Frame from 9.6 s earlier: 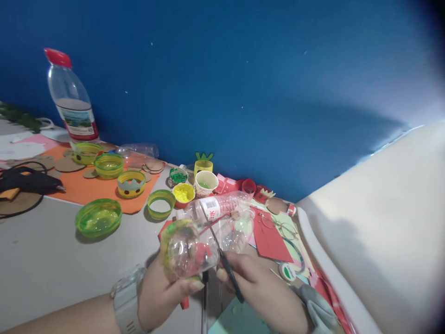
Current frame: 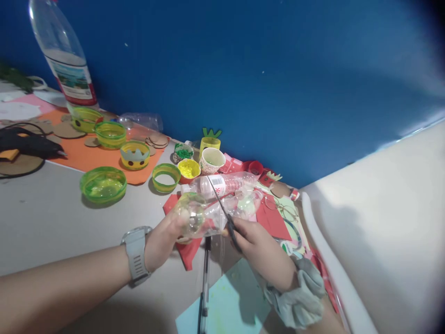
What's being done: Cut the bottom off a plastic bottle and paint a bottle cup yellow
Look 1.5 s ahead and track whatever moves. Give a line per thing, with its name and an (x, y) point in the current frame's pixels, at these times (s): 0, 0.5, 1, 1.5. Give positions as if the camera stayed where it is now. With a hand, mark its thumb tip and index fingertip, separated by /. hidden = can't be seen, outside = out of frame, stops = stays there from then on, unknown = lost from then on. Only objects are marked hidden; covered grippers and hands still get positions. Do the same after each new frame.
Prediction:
black-handled scissors: (227, 217) (227, 221) (229, 226) (228, 230)
left hand: (194, 205)/(208, 203) (197, 209)/(209, 216) unknown
right hand: (225, 227)/(236, 241) (219, 246)/(230, 246) (222, 252)/(233, 249) (221, 255)/(233, 251)

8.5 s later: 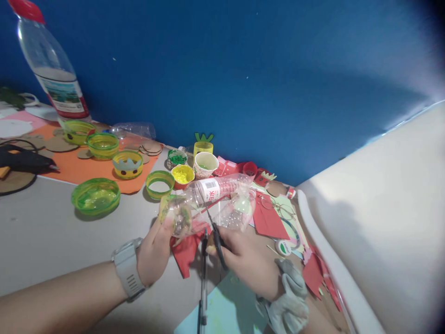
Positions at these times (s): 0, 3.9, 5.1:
right hand: (204, 246)/(214, 253) (208, 240)/(211, 260) (203, 245)/(202, 247)

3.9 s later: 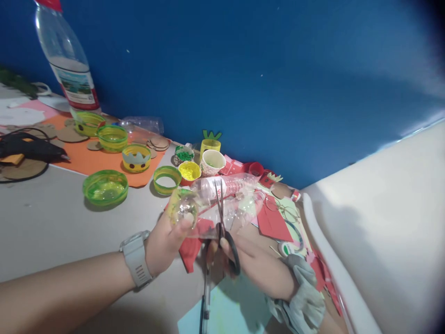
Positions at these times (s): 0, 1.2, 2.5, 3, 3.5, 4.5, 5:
right hand: (215, 237)/(217, 257) (210, 241)/(207, 243) (210, 231)/(228, 244) (210, 239)/(220, 246) (211, 239)/(227, 245) (215, 250)/(220, 249) (206, 242)/(213, 251)

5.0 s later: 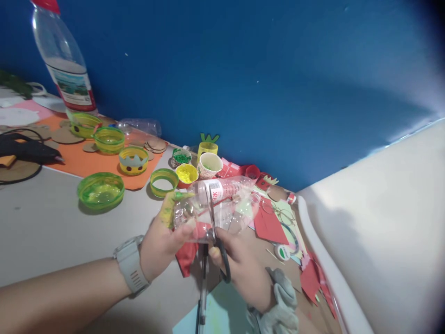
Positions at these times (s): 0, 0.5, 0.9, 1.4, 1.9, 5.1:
black-handled scissors: (215, 234) (223, 223) (232, 223) (235, 221) (223, 228) (233, 228)
left hand: (198, 214)/(196, 197) (185, 205)/(198, 198) (208, 222)/(212, 202) (217, 239)/(215, 211) (206, 214)/(207, 203) unknown
right hand: (203, 245)/(209, 254) (214, 233)/(217, 244) (215, 243)/(211, 215) (210, 236)/(212, 220) (221, 241)/(218, 253) (219, 244)/(228, 247)

